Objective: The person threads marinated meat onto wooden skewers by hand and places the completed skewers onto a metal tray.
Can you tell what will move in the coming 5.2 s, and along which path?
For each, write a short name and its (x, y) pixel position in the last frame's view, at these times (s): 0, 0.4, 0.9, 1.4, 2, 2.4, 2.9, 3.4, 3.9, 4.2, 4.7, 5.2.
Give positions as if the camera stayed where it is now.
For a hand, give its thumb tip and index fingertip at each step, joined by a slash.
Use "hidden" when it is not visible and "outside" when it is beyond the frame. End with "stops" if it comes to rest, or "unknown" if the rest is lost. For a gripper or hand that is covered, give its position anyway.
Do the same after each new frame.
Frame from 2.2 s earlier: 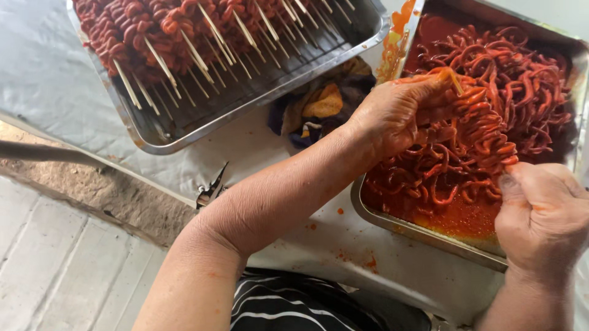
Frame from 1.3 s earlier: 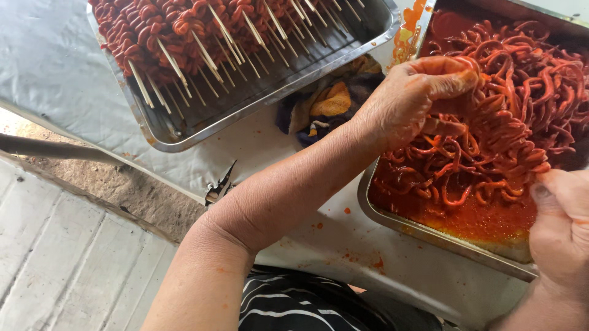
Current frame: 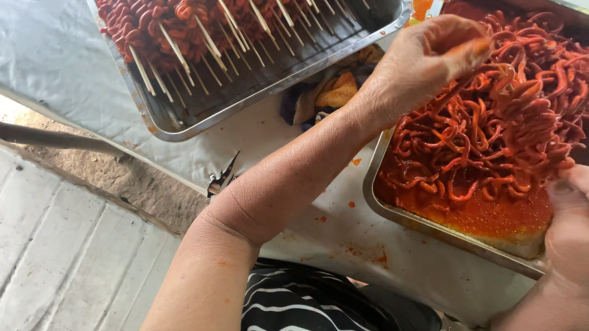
wooden skewer threaded with red marinated meat: (528, 121) (532, 121) (531, 122) (531, 125) (532, 126) (528, 118) (537, 116) (537, 115) (540, 120) (527, 124) (551, 124) (539, 125)
left hand: (486, 54)/(485, 51) (483, 60)/(489, 52) (488, 61)/(494, 52) (494, 74)/(498, 66) (491, 72)/(488, 96) (483, 54)/(494, 57) (490, 59)/(500, 59) (491, 62)/(497, 61) (491, 66)/(498, 64) (489, 74)/(492, 73) (518, 69)/(520, 74) (495, 83)/(508, 61)
right hand: (556, 190)/(553, 183) (565, 183)/(551, 176) (568, 172)/(547, 166) (563, 186)/(551, 166) (558, 191)/(555, 178) (561, 193)/(567, 183) (563, 190)/(565, 183) (566, 192)/(572, 183) (570, 194)/(567, 185) (558, 189)/(550, 178) (563, 186)/(558, 176) (562, 198)/(560, 191)

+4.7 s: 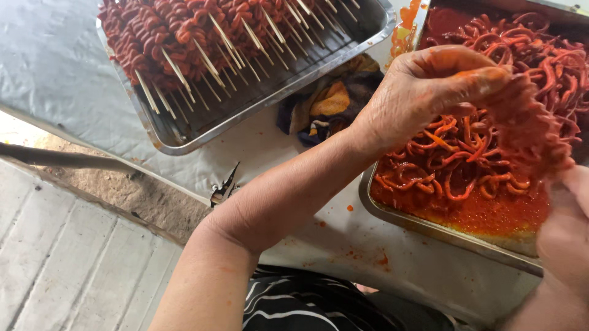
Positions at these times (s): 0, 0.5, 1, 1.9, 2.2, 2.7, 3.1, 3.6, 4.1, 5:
wooden skewer threaded with red marinated meat: (531, 127) (522, 128) (504, 129) (499, 126) (501, 130) (550, 122) (543, 121) (517, 120) (482, 128) (479, 131)
left hand: (489, 77)/(493, 81) (473, 91)/(484, 69) (453, 73)/(459, 65) (459, 76)/(466, 72) (465, 80)/(478, 81) (497, 110)/(520, 87) (465, 78)/(472, 80) (481, 128)/(480, 126) (489, 144)/(498, 135) (498, 167)/(504, 147)
right hand: (552, 187)/(548, 177) (554, 198)/(553, 192) (547, 204)/(543, 193) (540, 202)/(539, 193) (539, 199)/(532, 187) (552, 192)/(550, 191) (556, 192)/(559, 194) (537, 198)/(541, 193) (526, 211)/(513, 192) (529, 215)/(519, 193)

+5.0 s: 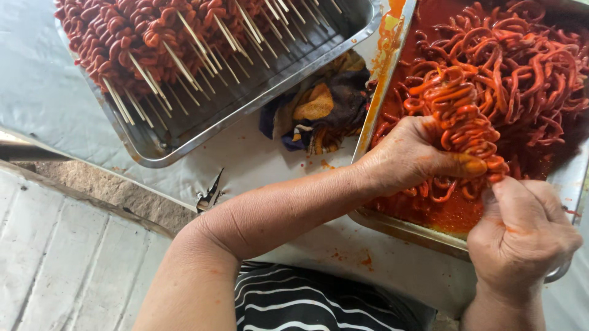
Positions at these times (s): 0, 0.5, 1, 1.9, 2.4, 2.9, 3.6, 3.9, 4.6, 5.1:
wooden skewer threaded with red marinated meat: (464, 123) (463, 126) (462, 131) (468, 136) (472, 135) (478, 140) (492, 135) (475, 137) (473, 136) (492, 142)
left hand: (480, 165)/(489, 142) (469, 124)/(485, 119) (455, 117)/(470, 107) (450, 104)/(468, 101) (459, 70)/(453, 70) (456, 102)/(460, 94) (445, 81)/(449, 103) (434, 81)/(448, 81) (433, 80)/(448, 77) (453, 91)/(467, 83)
right hand: (506, 210)/(499, 190) (505, 210)/(497, 192) (498, 208)/(496, 197) (500, 209)/(502, 203) (499, 209)/(503, 201) (498, 212)/(505, 201) (501, 213)/(507, 203) (499, 213)/(504, 203) (505, 213)/(511, 203) (508, 214)/(514, 206)

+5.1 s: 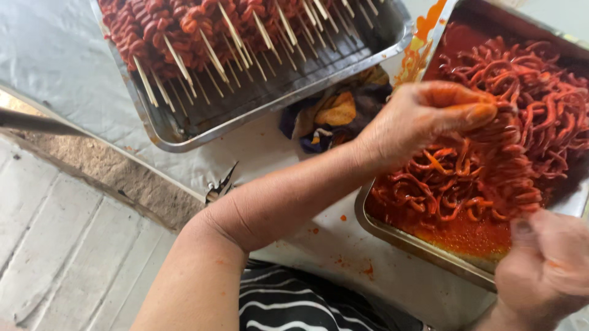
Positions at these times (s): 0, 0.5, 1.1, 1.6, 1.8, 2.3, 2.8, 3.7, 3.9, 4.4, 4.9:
wooden skewer threaded with red marinated meat: (506, 158) (507, 156) (500, 149) (490, 150) (498, 150) (494, 150) (496, 149) (510, 152) (504, 150) (498, 152) (502, 151)
left hand: (477, 107)/(487, 101) (474, 118)/(488, 97) (464, 95)/(475, 85) (461, 91)/(469, 75) (470, 93)/(477, 83) (474, 95)/(475, 93) (481, 98)/(484, 98) (480, 105)/(473, 110) (478, 92)/(478, 87) (473, 97)/(477, 89) (470, 94)/(478, 85)

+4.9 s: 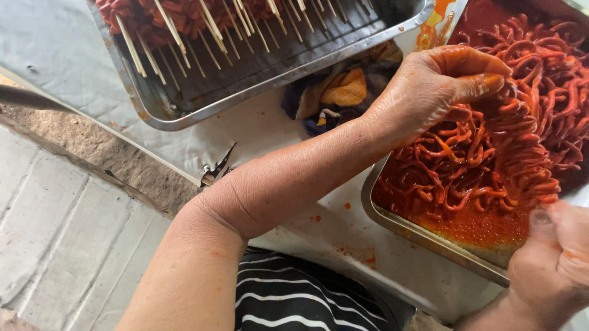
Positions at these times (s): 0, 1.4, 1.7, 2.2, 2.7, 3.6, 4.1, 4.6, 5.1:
left hand: (495, 81)/(502, 71) (502, 104)/(521, 89) (486, 80)/(496, 67) (486, 81)/(492, 69) (492, 94)/(495, 81) (489, 90)/(496, 88) (497, 91)/(507, 87) (488, 109)/(507, 93) (483, 105)/(496, 105)
right hand: (534, 225)/(542, 218) (534, 226)/(545, 219) (529, 230)/(533, 218) (528, 229)/(532, 217) (532, 230)/(532, 216) (530, 231)/(533, 216) (535, 228)/(537, 215) (533, 226)/(537, 212) (520, 221)/(523, 212)

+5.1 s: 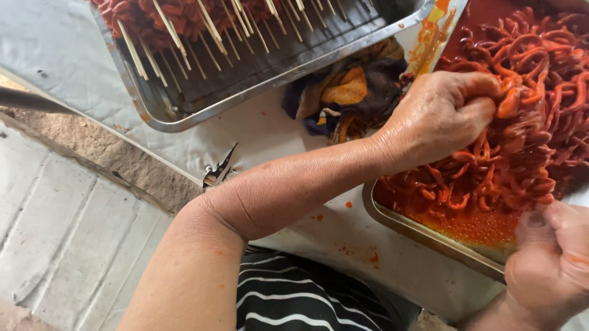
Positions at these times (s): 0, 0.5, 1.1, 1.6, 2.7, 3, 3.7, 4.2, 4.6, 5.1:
wooden skewer threaded with red marinated meat: (527, 143) (514, 144) (508, 146) (517, 109) (494, 112) (491, 115) (493, 123) (489, 128) (492, 130) (492, 134)
left hand: (488, 105)/(502, 105) (490, 75)/(498, 76) (491, 84)/(501, 78) (517, 156)/(522, 144) (507, 164)/(512, 145) (506, 140)/(514, 136) (500, 130)/(504, 118) (495, 113)/(502, 97) (476, 64)/(487, 54) (473, 71)/(484, 64)
right hand: (529, 222)/(532, 213) (525, 220)/(528, 215) (526, 215)/(529, 218) (518, 193)/(521, 190) (521, 208)/(515, 194) (518, 208)/(513, 194) (514, 209)/(515, 202) (513, 217)/(511, 202) (512, 214)/(515, 206) (510, 213)/(515, 204)

